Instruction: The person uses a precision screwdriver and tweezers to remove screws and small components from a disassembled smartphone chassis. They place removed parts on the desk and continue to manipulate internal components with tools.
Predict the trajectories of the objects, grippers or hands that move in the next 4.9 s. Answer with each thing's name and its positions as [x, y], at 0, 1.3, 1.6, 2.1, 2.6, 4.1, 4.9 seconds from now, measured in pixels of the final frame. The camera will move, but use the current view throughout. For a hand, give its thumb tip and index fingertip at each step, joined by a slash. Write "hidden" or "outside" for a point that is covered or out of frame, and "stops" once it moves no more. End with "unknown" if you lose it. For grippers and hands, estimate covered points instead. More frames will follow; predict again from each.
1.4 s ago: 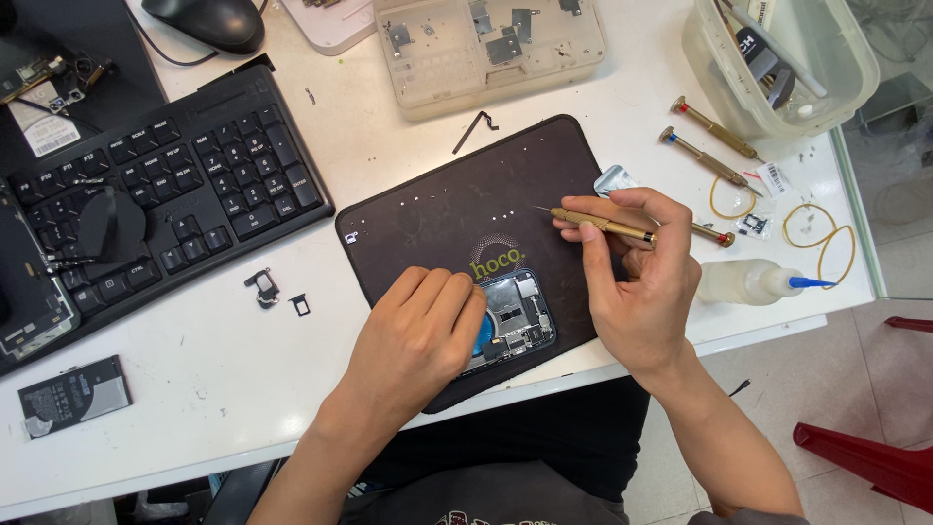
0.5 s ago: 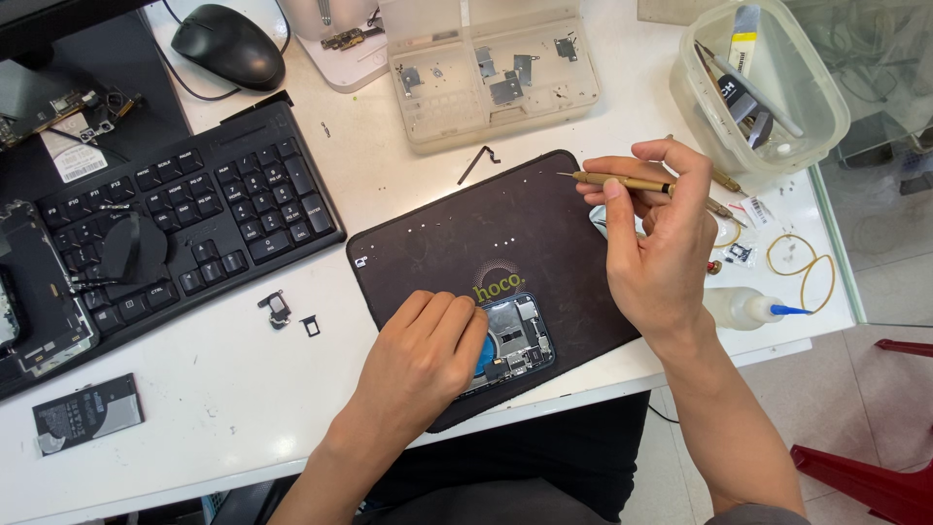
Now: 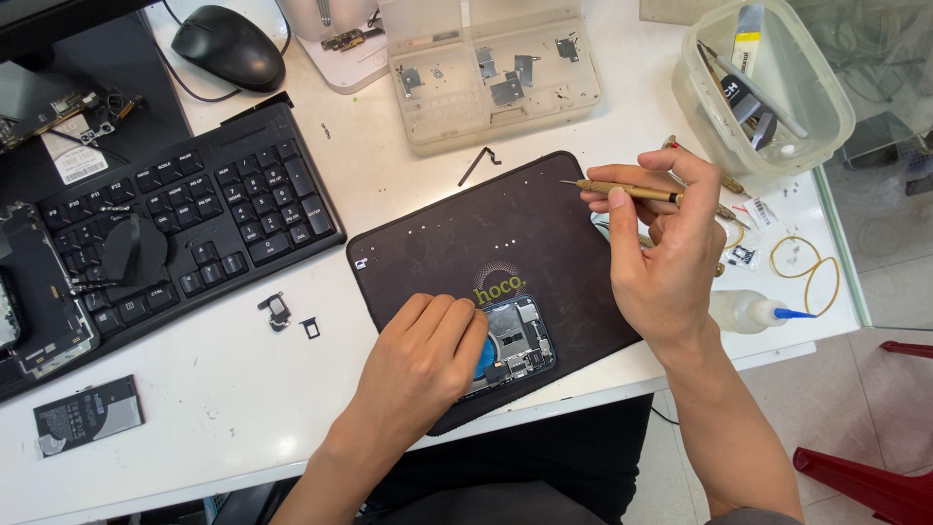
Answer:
brass precision screwdriver with black cap: [627, 191] [599, 182] [599, 183] [603, 301] [631, 298] [646, 310] [533, 335]
left hand: [463, 333]/[474, 315] [460, 335]/[474, 314] [459, 336]/[473, 315] [466, 338]/[480, 315] [470, 334]/[480, 314] [474, 332]/[479, 315] [484, 333]/[481, 314]
right hand: [619, 189]/[646, 167] [599, 182]/[609, 160] [600, 186]/[608, 163] [586, 301]/[621, 260] [608, 297]/[648, 254] [622, 308]/[669, 274] [542, 358]/[547, 357]

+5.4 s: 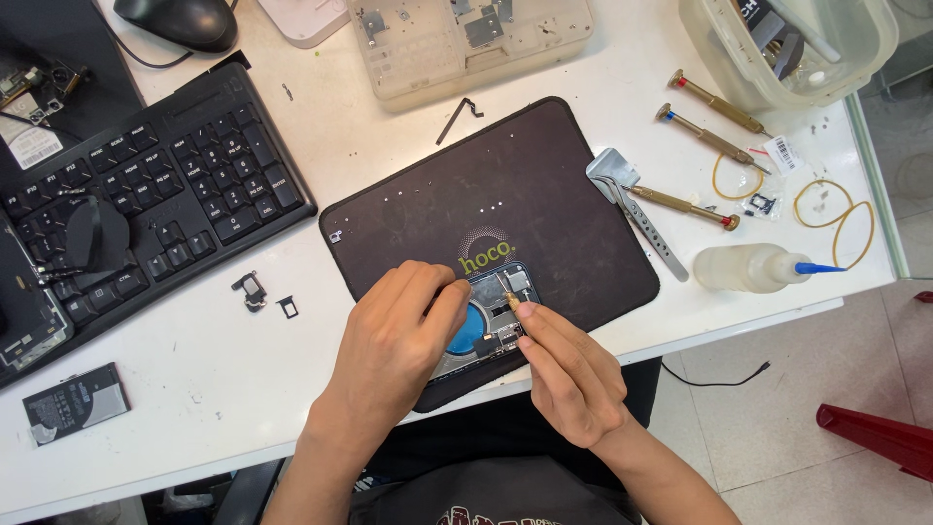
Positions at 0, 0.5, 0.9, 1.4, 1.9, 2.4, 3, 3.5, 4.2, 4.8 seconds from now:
brass precision screwdriver with black cap: [516, 306] [513, 303] [513, 303] [507, 304] [523, 341] [524, 335] [526, 342] [526, 332] stops
left hand: [464, 306]/[460, 289] [498, 363]/[461, 289] [490, 367]/[469, 283] [486, 360]/[454, 282] [480, 365]/[456, 286] [476, 368]/[452, 296] [483, 367]/[450, 299] stops
right hand: [528, 331]/[528, 331] [526, 327]/[523, 325] [535, 324]/[524, 319] [519, 335]/[511, 317] [512, 343]/[502, 318] [511, 341]/[502, 321] [510, 344]/[499, 322] [512, 341]/[503, 319] stops

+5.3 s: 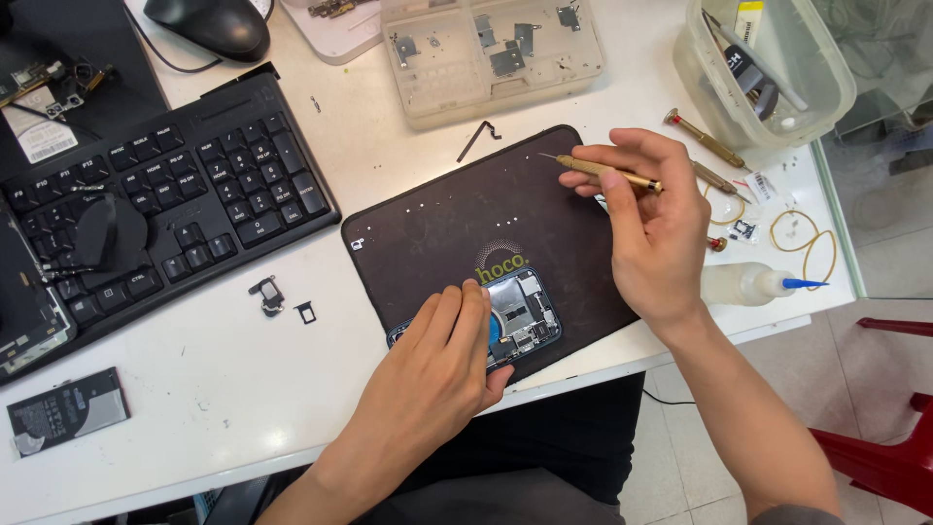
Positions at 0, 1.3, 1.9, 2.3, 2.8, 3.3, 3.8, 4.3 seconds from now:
brass precision screwdriver with black cap: [606, 172] [636, 283] [636, 288] [638, 289] [529, 318] [514, 312] stops
right hand: [612, 173]/[615, 138] [646, 271]/[687, 227] [650, 277]/[691, 233] [649, 284]/[693, 242] [538, 343]/[556, 343] [530, 350]/[532, 338] [511, 348]/[517, 335] [511, 346]/[509, 316]

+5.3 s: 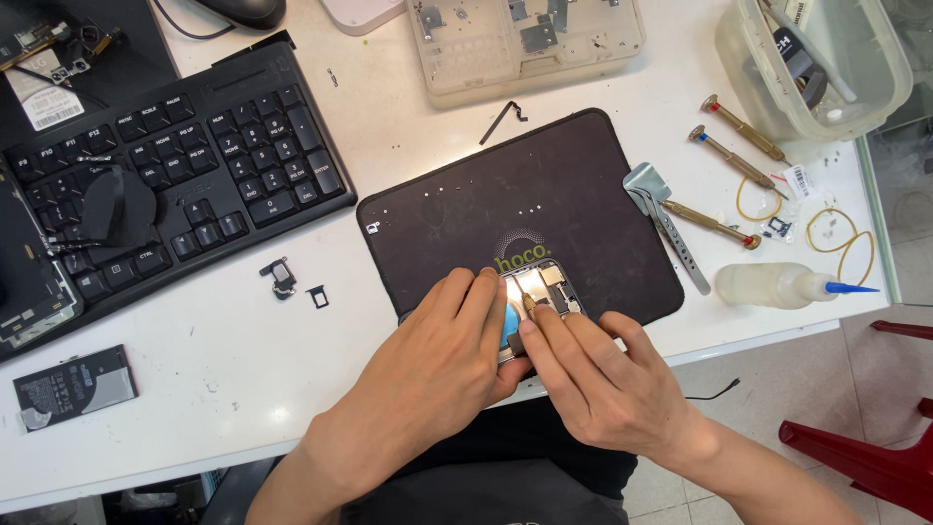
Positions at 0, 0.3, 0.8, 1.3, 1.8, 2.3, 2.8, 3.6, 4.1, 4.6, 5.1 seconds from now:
brass precision screwdriver with black cap: [531, 311] [532, 312] [534, 322] [543, 332] [531, 310] [531, 316] [532, 320] [537, 325] [529, 314] stops
left hand: [518, 367]/[484, 308] [519, 367]/[486, 302] [515, 361]/[489, 301] [504, 371]/[483, 289] [503, 373]/[497, 291] [494, 379]/[482, 305] [494, 378]/[480, 299] stops
right hand: [538, 352]/[527, 323] [539, 352]/[533, 324] [532, 355]/[524, 326] [534, 348]/[529, 332] [533, 363]/[522, 336] [532, 361]/[516, 329] [513, 350]/[517, 319] [536, 344]/[521, 324] stops

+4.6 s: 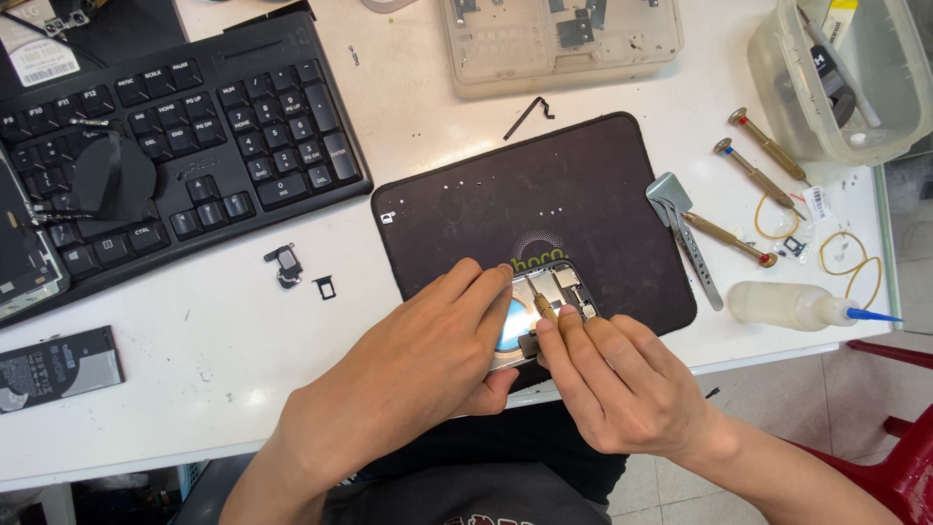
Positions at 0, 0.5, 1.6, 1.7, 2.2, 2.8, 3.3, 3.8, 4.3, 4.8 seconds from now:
brass precision screwdriver with black cap: [547, 311] [545, 309] [560, 256] [554, 253] [514, 295] [713, 280] [644, 355] [573, 326] [554, 311] [541, 301]
left hand: [505, 378]/[492, 301] [506, 375]/[496, 295] [515, 381]/[496, 255] [512, 383]/[494, 258] [510, 379]/[491, 260] [516, 377]/[506, 272] [524, 377]/[500, 277] [527, 379]/[495, 283] stops
right hand: [547, 347]/[544, 320] [550, 348]/[546, 316] [541, 298]/[529, 263] [528, 297]/[524, 275] [525, 296]/[514, 276] [715, 313]/[651, 256] [615, 346]/[668, 319] [587, 344]/[599, 351] [580, 342]/[588, 348] [547, 350]/[549, 320]

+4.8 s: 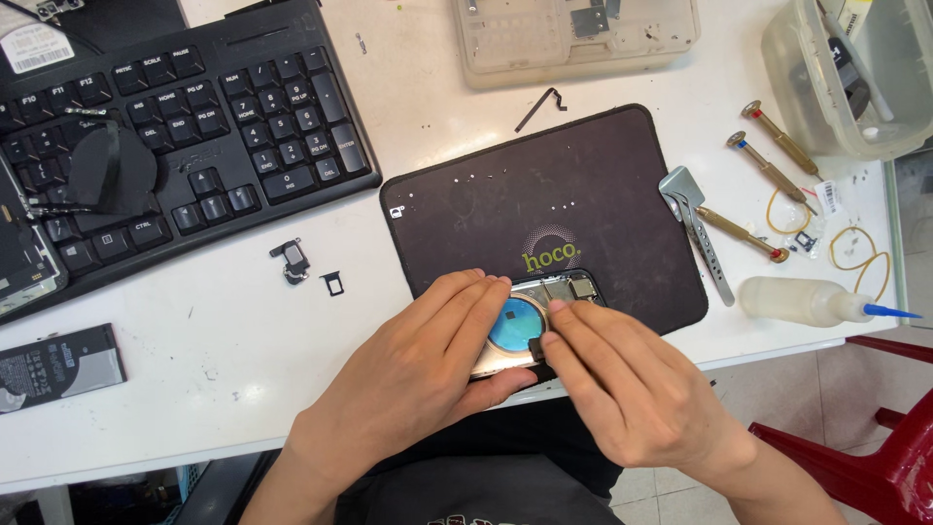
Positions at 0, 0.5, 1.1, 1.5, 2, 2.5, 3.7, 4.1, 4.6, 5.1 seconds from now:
brass precision screwdriver with black cap: [550, 303] [619, 313] [664, 252] [656, 251] [557, 260] [564, 275] [606, 327] [571, 325] stops
open smartphone chassis with blue disc: [515, 322] [515, 327] [503, 329] [497, 331] [506, 328] [508, 327] [526, 331] stops
left hand: [529, 386]/[497, 290] [527, 388]/[500, 289] [525, 393]/[496, 264] [523, 391]/[490, 261] [525, 393]/[491, 254] [525, 390]/[489, 253] [534, 390]/[520, 290] [541, 389]/[520, 296] stops
right hand: [555, 353]/[558, 324] [621, 378]/[625, 358] [522, 307]/[519, 280] [533, 298]/[536, 289] [530, 301]/[530, 279] [526, 291]/[522, 278] [633, 362]/[654, 367] [584, 371]/[589, 365] [588, 361]/[591, 358] [575, 364]/[581, 350]

